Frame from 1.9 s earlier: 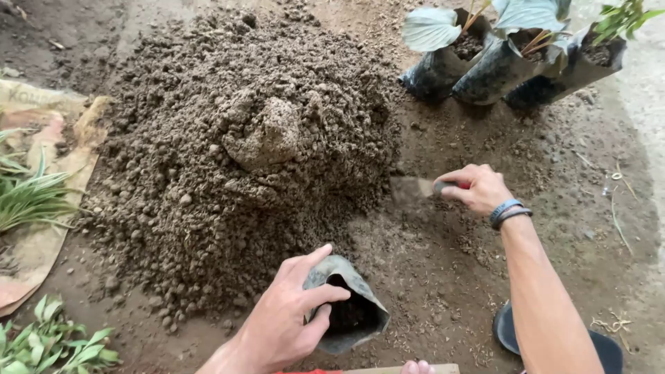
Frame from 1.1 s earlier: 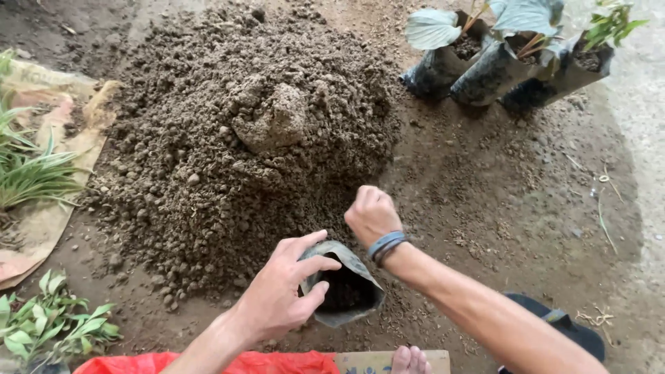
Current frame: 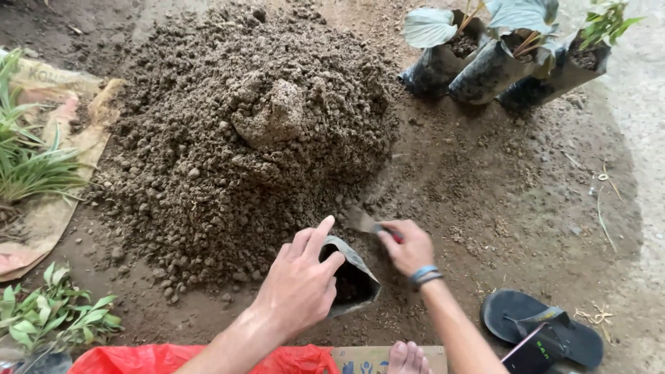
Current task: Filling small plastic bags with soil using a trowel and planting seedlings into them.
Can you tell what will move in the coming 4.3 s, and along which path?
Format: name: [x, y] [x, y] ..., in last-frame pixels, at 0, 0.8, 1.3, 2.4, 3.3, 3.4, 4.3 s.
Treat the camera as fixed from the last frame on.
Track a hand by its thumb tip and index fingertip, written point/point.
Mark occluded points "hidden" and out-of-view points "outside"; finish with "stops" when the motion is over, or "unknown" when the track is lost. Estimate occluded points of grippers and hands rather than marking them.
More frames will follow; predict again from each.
small metal trowel with red and black handle: [374, 226] [389, 231] [355, 283] [379, 215] [401, 247] [394, 267] [381, 242]
open grey-black plastic planting bag: [350, 277] [341, 273] [335, 271] [340, 277] [338, 274] stops
left hand: [327, 279]/[334, 263] [307, 284]/[327, 244] [300, 286]/[330, 246] [313, 280]/[325, 258] [307, 285]/[324, 243] [309, 285]/[326, 243] [294, 294]/[327, 256]
right hand: [381, 233]/[381, 225] [402, 244]/[402, 230] [371, 290]/[362, 284] [388, 219]/[387, 212] [420, 256]/[414, 242] [412, 276]/[407, 261] [392, 249]/[392, 241]

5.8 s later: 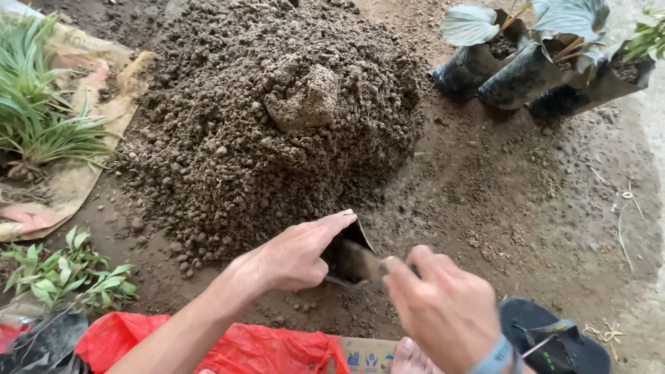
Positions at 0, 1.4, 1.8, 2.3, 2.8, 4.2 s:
small metal trowel with red and black handle: [372, 267] [386, 212] [411, 221] [409, 220] [394, 217] [399, 215]
open grey-black plastic planting bag: [349, 256] [370, 264] [361, 262] stops
left hand: [312, 259]/[353, 215] [348, 255]/[362, 249] [332, 258]/[346, 249] [337, 264]/[350, 256] [341, 258]/[355, 250] [334, 257]/[348, 245]
right hand: [385, 282]/[389, 261] [397, 218]/[396, 214] [423, 228]/[422, 224] [421, 224]/[421, 225] [404, 221]/[402, 221] [411, 219]/[409, 217]

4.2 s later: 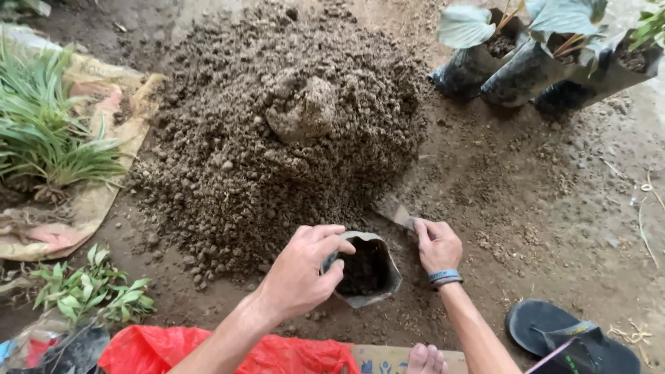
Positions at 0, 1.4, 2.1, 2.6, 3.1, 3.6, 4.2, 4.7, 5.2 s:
small metal trowel with red and black handle: [405, 218] [427, 249] [405, 273] [444, 213] [388, 180] [394, 168] [433, 225] [406, 210] [392, 216]
left hand: [338, 263]/[351, 251] [335, 270]/[347, 234] [327, 279]/[362, 230] [343, 272]/[365, 253] [344, 268]/[360, 248] stops
right hand: [417, 221]/[415, 220] [445, 268]/[442, 245] [422, 291]/[432, 270] [454, 225]/[460, 213] [405, 171]/[404, 176] [414, 168]/[414, 176] [443, 233]/[444, 228] [415, 218]/[414, 213] [400, 225]/[400, 219]

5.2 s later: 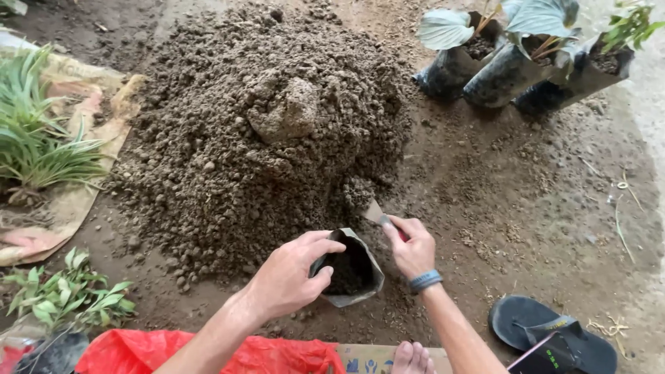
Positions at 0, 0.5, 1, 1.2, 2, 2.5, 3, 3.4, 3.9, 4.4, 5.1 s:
small metal trowel with red and black handle: [378, 216] [392, 266] [423, 230] [396, 223] [366, 216] [394, 229] [388, 266] [369, 272] [358, 278] [425, 224] [377, 203]
left hand: [327, 270]/[343, 249] [319, 273]/[336, 229] [311, 276]/[337, 234] [303, 271]/[331, 230] [304, 268]/[331, 226] [306, 266]/[332, 225] [311, 266]/[333, 223] [305, 265]/[330, 222] [309, 267]/[332, 224] [316, 267]/[340, 235] [331, 257]/[340, 239]
right hand: [386, 225]/[386, 219] [406, 282]/[410, 259] [433, 241]/[437, 235] [404, 231]/[406, 226] [373, 220]/[374, 219] [404, 241]/[405, 229] [403, 276]/[407, 265] [381, 284]/[386, 271] [369, 287]/[370, 275] [435, 235]/[436, 232] [384, 210]/[386, 211]

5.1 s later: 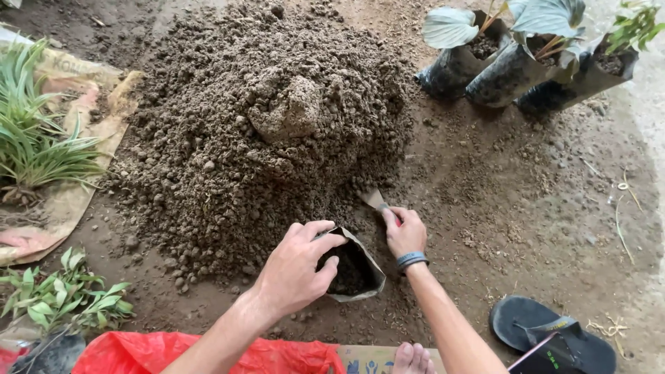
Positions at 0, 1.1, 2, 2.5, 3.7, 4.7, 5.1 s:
small metal trowel with red and black handle: [378, 203] [379, 280] [407, 197] [400, 202] [404, 223] [392, 275] [377, 277]
left hand: [333, 258]/[342, 240] [312, 268]/[338, 231] [332, 269]/[347, 244] outside [316, 213]/[308, 192] [317, 260]/[315, 271] [321, 254]/[315, 267]
right hand: [386, 210]/[387, 211] [397, 290]/[403, 280] [415, 203]/[417, 205] [408, 208]/[412, 208] [418, 234]/[417, 229] [403, 282]/[410, 273] [387, 290]/[394, 280]

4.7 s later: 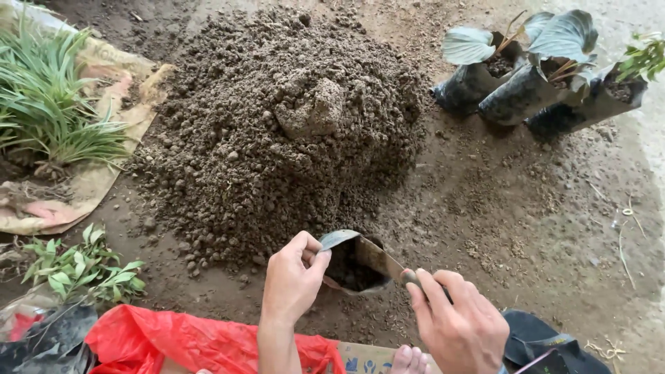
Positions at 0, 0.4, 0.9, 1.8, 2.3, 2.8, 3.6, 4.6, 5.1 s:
small metal trowel with red and black handle: [397, 270] [382, 271] [426, 233] [379, 224] [413, 246] [400, 277] [405, 230] [371, 235] [409, 236]
left hand: [326, 252]/[323, 263] [330, 247]/[324, 259] [333, 251]/[324, 246] [332, 253]/[328, 249] [331, 250]/[327, 255] [332, 243]/[330, 253] [333, 261]/[329, 265] [329, 251]/[330, 255] [333, 249]/[327, 258]
right hand: [407, 278]/[415, 269] [391, 283]/[399, 275] [441, 243]/[441, 238] [390, 229]/[389, 229] [429, 257]/[426, 251] [410, 285]/[418, 280] [416, 236]/[417, 235] [381, 238]/[379, 239] [426, 248]/[422, 244]

